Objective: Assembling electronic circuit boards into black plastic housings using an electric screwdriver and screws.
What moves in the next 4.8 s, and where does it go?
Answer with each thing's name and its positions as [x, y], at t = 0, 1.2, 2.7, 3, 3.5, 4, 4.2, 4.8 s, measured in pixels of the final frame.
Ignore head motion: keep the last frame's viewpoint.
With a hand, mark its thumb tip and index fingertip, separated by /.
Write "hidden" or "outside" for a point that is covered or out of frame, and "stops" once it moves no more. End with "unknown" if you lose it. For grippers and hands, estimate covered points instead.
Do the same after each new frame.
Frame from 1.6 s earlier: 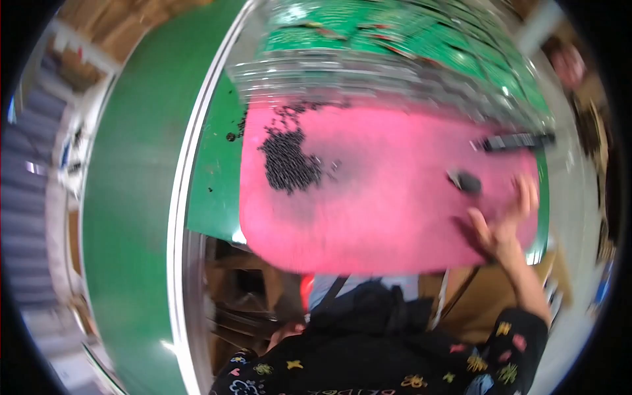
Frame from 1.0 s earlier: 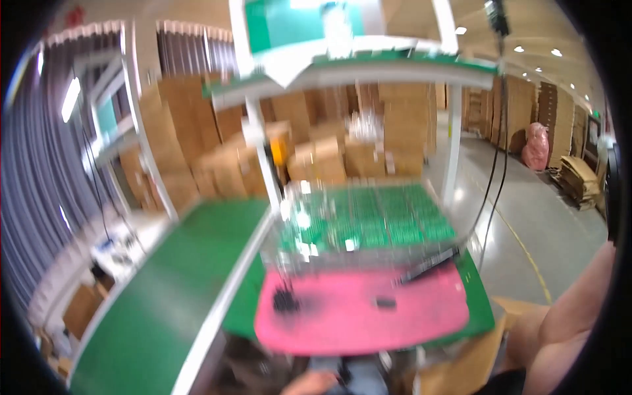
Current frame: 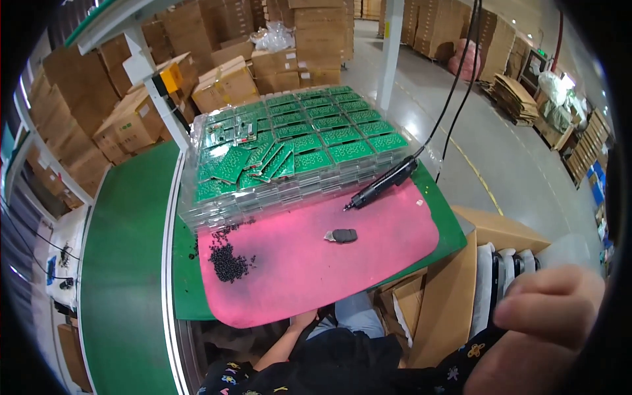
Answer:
black plastic housing: hidden hidden [511, 318] [510, 319] [511, 300] [593, 251] [429, 242] [348, 277]
left hand: [317, 303]/[317, 309] [304, 311]/[309, 316] [293, 293]/[300, 305] [293, 299]/[299, 311] [306, 303]/[311, 312] [325, 303]/[328, 305] [318, 350]/[323, 351] [315, 262]/[305, 246]
right hand: outside [305, 235]/[309, 226] [492, 323]/[504, 312] [491, 332]/[501, 319] [512, 327]/[519, 309] unknown

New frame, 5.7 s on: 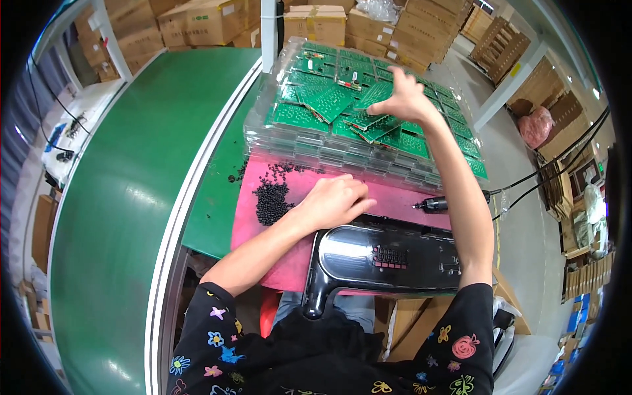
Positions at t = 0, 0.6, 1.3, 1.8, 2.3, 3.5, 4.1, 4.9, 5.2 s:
black electric screwdriver: [439, 204] [439, 204] [439, 204] [439, 204] [439, 204] [453, 198] [471, 216] [467, 249] [463, 263]
green circuit board: [380, 126] [404, 208] [393, 286] [391, 254] [389, 253] [391, 252] [392, 246] stops
left hand: [368, 202]/[358, 198] [370, 243]/[398, 227] [357, 288]/[388, 261] [363, 268]/[377, 237] [359, 268]/[377, 236] [373, 261]/[377, 231] [380, 247]/[381, 228] [371, 260]/[371, 250] [375, 229]/[375, 230]
right hand: [369, 115]/[390, 71] [386, 249]/[446, 184] [419, 290]/[418, 280] [405, 275]/[413, 242] [403, 273]/[410, 241] [473, 191]/[478, 187] [513, 199]/[497, 185] [502, 252]/[477, 232] [510, 280]/[496, 247]

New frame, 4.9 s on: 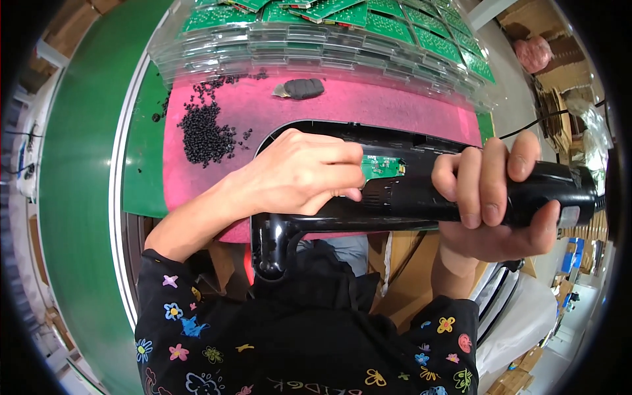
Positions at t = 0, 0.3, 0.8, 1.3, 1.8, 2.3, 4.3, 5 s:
black electric screwdriver: [494, 191] [486, 211] [484, 217] [490, 218] [498, 178] [483, 161] [448, 189] [443, 162]
left hand: [346, 192]/[343, 179] [346, 148]/[346, 149] [352, 180]/[362, 174] [356, 195]/[360, 195] [346, 180]/[345, 169] [337, 186]/[337, 179] [345, 172]/[348, 166] [351, 153]/[331, 156]
right hand: [561, 223]/[524, 170] [563, 276]/[551, 207] [554, 306]/[560, 235] [548, 300]/[551, 237] [523, 180]/[497, 144] [508, 159]/[481, 132] [536, 288]/[516, 188] [472, 168]/[435, 127]

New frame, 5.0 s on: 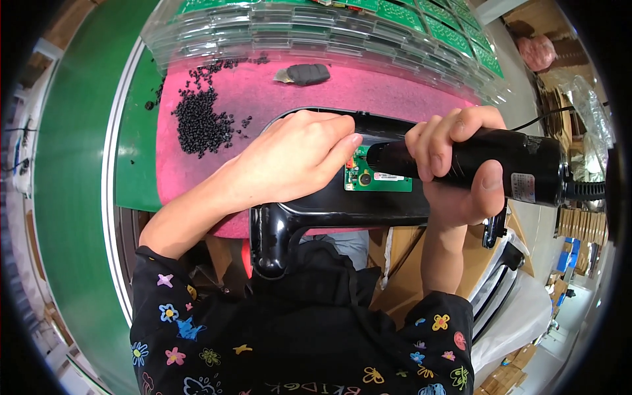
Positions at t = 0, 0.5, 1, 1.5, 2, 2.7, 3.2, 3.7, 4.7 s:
black electric screwdriver: [469, 163] [463, 136] [463, 131] [489, 205] [489, 216] [458, 201] [457, 190] [488, 206] [500, 200]
left hand: [357, 144]/[335, 147] [347, 161]/[344, 151] [344, 161]/[339, 151] [358, 178]/[360, 166] [363, 173]/[361, 163] [358, 164]/[352, 146] [347, 174]/[346, 160] [356, 178]/[356, 163] [335, 150]/[316, 119]
right hand: [495, 170]/[454, 122] [456, 138]/[418, 97] [458, 146]/[421, 106] [559, 283]/[545, 201] [535, 289]/[515, 206] [450, 292]/[417, 202] [494, 248]/[443, 165] [561, 291]/[549, 197] [535, 214]/[499, 162]

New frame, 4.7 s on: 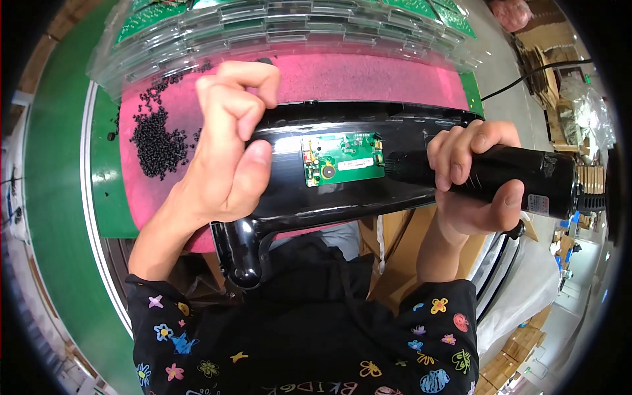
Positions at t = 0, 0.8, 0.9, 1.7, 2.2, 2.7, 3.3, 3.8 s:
black electric screwdriver: [486, 177] [480, 164] [479, 162] [423, 62] stops
black plastic housing: [351, 168] [351, 168] [351, 168] [356, 156] [197, 53] [36, 223] [63, 314] [63, 314]
green circuit board: [343, 159] [343, 159] [343, 159] [348, 158] [133, 210] [84, 255] [59, 286] [59, 286]
black plastic housing: hidden hidden hidden hidden hidden [475, 265] [486, 258] [508, 277]
left hand: [274, 153]/[249, 124] [267, 108]/[273, 91] [273, 111]/[278, 92] [294, 110]/[282, 103] [82, 271]/[71, 262] [40, 287]/[38, 271] [39, 167]/[38, 151] [372, 358]/[386, 361]
right hand: [527, 195]/[477, 134] [517, 225]/[456, 137] [517, 221]/[456, 136] [492, 75]/[476, 80] [548, 233]/[531, 237] [496, 215]/[518, 214] [482, 238]/[476, 242] [528, 263]/[533, 256]

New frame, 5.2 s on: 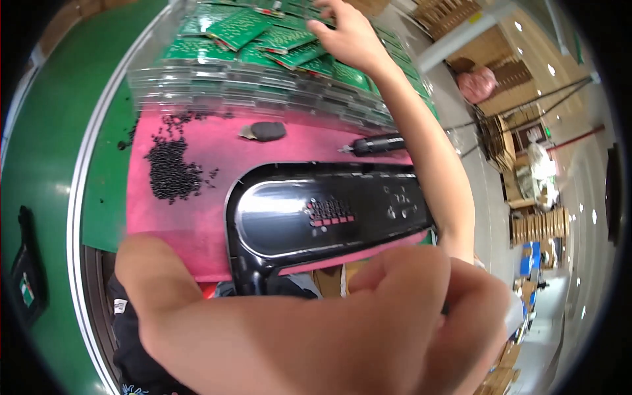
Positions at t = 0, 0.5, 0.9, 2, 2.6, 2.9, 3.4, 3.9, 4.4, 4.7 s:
green circuit board: [299, 54] [278, 41] [332, 11] [328, 232] [325, 203] stops
left hand: [366, 335]/[363, 325] [377, 265]/[375, 257] [393, 158]/[409, 146] [293, 242]/[313, 201] [290, 231]/[297, 184] [288, 233]/[293, 189] [290, 233]/[293, 189] [294, 233]/[292, 191] [291, 233]/[295, 189] [288, 232]/[292, 186]
right hand: [306, 32]/[314, 2] [302, 47]/[283, 35] [359, 30]/[347, 15] [360, 266]/[363, 218] [353, 223]/[358, 189] [352, 224]/[356, 190] [352, 223]/[355, 189] [354, 224]/[357, 190] [354, 223]/[356, 189] [355, 224]/[356, 185]

